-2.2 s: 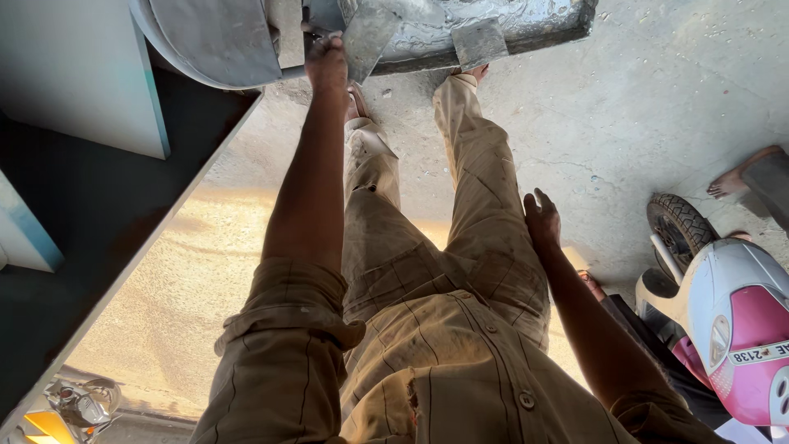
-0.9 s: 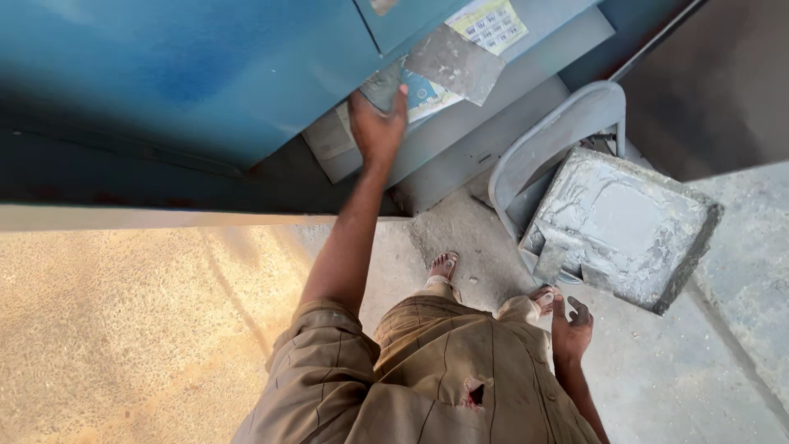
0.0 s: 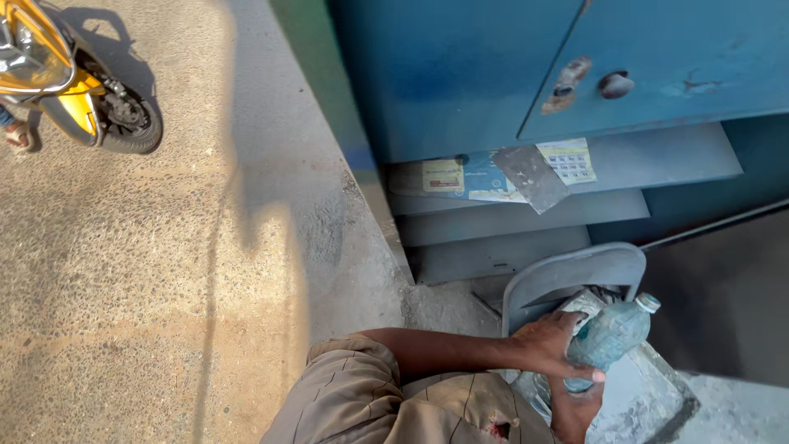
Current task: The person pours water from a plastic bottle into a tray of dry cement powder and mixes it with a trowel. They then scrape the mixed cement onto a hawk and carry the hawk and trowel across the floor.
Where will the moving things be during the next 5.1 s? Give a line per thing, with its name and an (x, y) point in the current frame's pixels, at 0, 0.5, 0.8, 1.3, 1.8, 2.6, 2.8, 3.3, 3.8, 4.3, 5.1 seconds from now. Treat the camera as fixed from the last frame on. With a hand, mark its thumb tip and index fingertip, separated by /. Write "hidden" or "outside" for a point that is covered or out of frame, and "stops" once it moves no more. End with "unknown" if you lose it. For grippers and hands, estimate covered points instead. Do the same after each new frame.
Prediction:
plastic water bottle: (607, 338) outside outside outside outside (606, 392) (627, 382) (605, 386) (572, 420) (603, 381) (616, 400)
left hand: (594, 379)/(573, 319) (504, 379)/(484, 350) (455, 391)/(439, 384) (520, 384)/(521, 372) (555, 398)/(536, 397) (551, 386)/(538, 381) (552, 390)/(537, 387) (544, 391)/(531, 386) (532, 390)/(520, 388) (533, 390)/(519, 388) (541, 383)/(528, 381)
right hand: (550, 364)/(579, 355) outside outside outside outside (598, 396)/(629, 414) (613, 383)/(651, 403) (597, 393)/(634, 407) (568, 431)/(594, 442) (596, 392)/(625, 405) (602, 402)/(632, 422)

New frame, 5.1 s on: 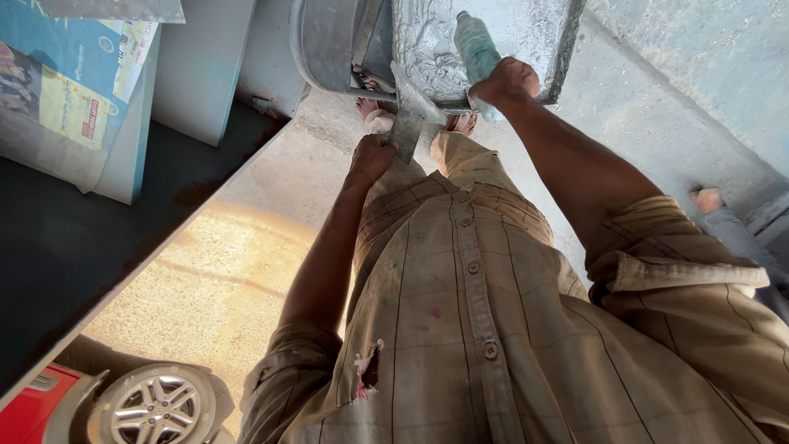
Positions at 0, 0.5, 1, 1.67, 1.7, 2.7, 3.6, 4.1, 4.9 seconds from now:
plastic water bottle: (480, 59) (484, 113) (526, 133) (488, 66) (491, 64) (495, 112) (564, 87) (514, 91) (49, 91)
long narrow metal putty blade: (408, 126) (403, 118) (404, 103) (406, 105) (406, 106) (415, 114) (421, 108) (418, 102) (414, 91)
left hand: (403, 139)/(397, 144) (399, 130)/(392, 139) (404, 110)/(394, 112) (406, 110)/(395, 120) (407, 110)/(396, 120) (409, 114)/(412, 122) (417, 107)/(416, 114) (423, 65)/(409, 47) outside
right hand: (459, 96)/(502, 73) (471, 145)/(509, 123) (502, 154)/(540, 152) (466, 95)/(509, 88) (469, 92)/(512, 88) (475, 133)/(509, 130) (522, 118)/(554, 95) (475, 141)/(507, 91) (378, 91)/(393, 10)

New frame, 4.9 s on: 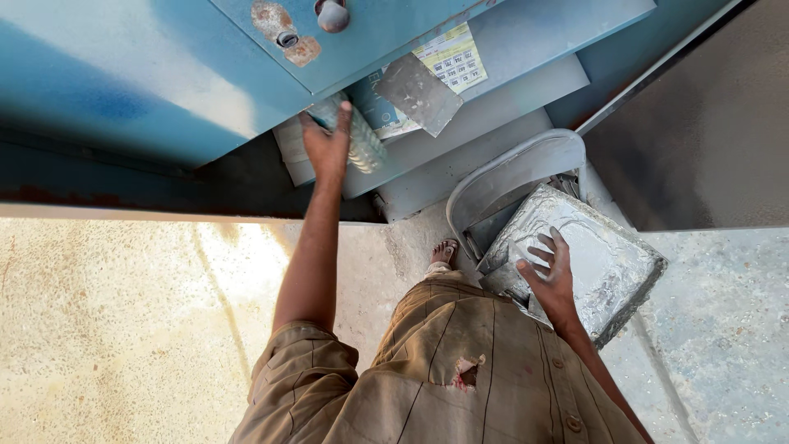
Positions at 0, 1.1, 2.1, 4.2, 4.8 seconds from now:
plastic water bottle: (349, 131) (320, 103) (320, 103) (320, 103) hidden
wide flat metal scraper plate: (418, 94) (420, 91) (688, 368) hidden (708, 294)
left hand: (349, 102)/(318, 96) (437, 119)/(437, 127) (635, 414)/(630, 412) outside (522, 384)/(525, 384)
right hand: (519, 263)/(554, 229) (566, 320)/(591, 317) (688, 367)/(668, 356) (609, 403)/(598, 393) (675, 290)/(678, 284)

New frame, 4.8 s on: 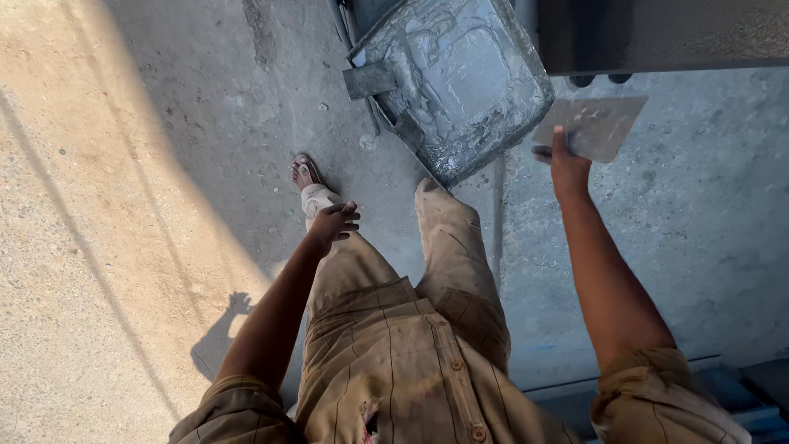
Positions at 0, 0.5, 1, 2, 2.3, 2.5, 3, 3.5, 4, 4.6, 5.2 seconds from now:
square tray of cement: (454, 84) (454, 84) (454, 84) (236, 144) outside outside outside outside outside hidden hidden
long narrow metal putty blade: (369, 80) hidden hidden (71, 133) outside outside outside outside hidden hidden hidden
short metal putty blade: (409, 131) (409, 131) (409, 131) (176, 225) outside outside outside outside outside hidden hidden
wide flat metal scraper plate: (592, 127) (576, 108) (565, 94) (407, 69) outside outside outside outside hidden hidden hidden
left hand: (355, 198)/(361, 201) (394, 90)/(379, 101) (387, 100)/(397, 106) (90, 204)/(105, 186) outside outside outside outside outside unknown

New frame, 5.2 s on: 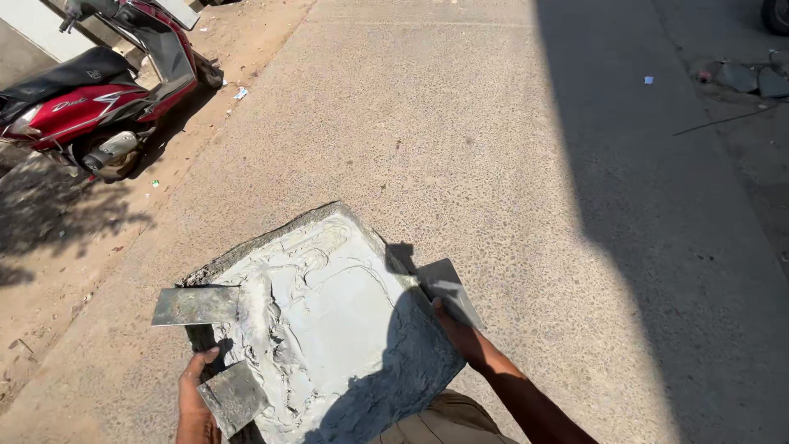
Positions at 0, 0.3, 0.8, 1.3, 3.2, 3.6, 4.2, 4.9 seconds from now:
square tray of cement: (323, 331) (298, 223) (286, 105) (253, 44) outside outside outside outside
long narrow metal putty blade: (196, 306) (196, 192) (212, 72) (185, 22) hidden outside outside outside
short metal putty blade: (233, 397) (224, 260) (224, 122) (205, 62) hidden outside outside outside
wide flat metal scraper plate: (449, 291) (406, 190) (382, 102) (320, 28) outside outside outside outside
left hand: (212, 350)/(223, 344) (212, 234)/(220, 234) (210, 88)/(219, 94) (193, 39)/(200, 45) unknown
right hand: (434, 303)/(429, 298) (392, 190)/(396, 208) (364, 107)/(376, 142) (306, 26)/(312, 46) outside outside outside outside

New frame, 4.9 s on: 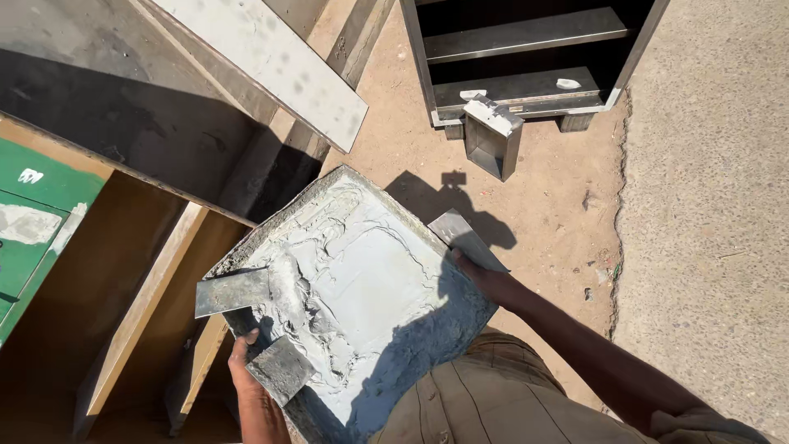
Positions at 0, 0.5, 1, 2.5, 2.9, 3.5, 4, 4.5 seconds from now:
square tray of cement: (351, 308) (320, 121) (296, 20) outside outside outside outside outside
long narrow metal putty blade: (233, 292) (229, 104) outside outside outside outside outside outside
short metal putty blade: (280, 370) (267, 157) (248, 40) outside outside outside outside outside
wide flat metal scraper plate: (466, 241) (410, 72) outside outside outside outside outside (482, 5)
left hand: (251, 328)/(263, 321) (245, 133)/(254, 135) (235, 24)/(241, 26) outside outside outside outside outside
right hand: (458, 252)/(458, 257) (397, 79)/(404, 88) outside/(376, 7) outside outside outside outside/(473, 2) outside/(481, 14)

